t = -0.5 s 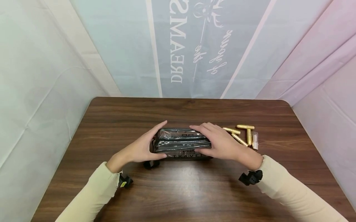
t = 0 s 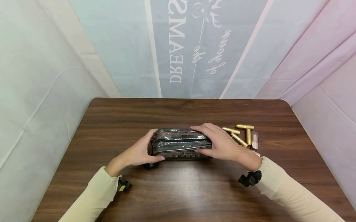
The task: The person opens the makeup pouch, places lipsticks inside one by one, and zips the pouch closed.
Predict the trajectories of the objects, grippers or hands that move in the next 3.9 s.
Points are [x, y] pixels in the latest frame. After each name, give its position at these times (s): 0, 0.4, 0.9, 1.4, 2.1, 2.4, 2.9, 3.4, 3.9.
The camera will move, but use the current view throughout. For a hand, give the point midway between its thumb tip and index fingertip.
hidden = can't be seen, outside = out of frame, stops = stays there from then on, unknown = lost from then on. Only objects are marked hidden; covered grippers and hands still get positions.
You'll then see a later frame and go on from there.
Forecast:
clear black-trimmed TRAVEL makeup pouch: [182, 144] [182, 144] [184, 141] [184, 140] [185, 139] [184, 138] [182, 137] [181, 139] [185, 138]
right hand: [195, 141] [196, 141] [201, 138] [203, 138] [208, 139] [208, 140] [205, 143] [205, 140] [206, 124]

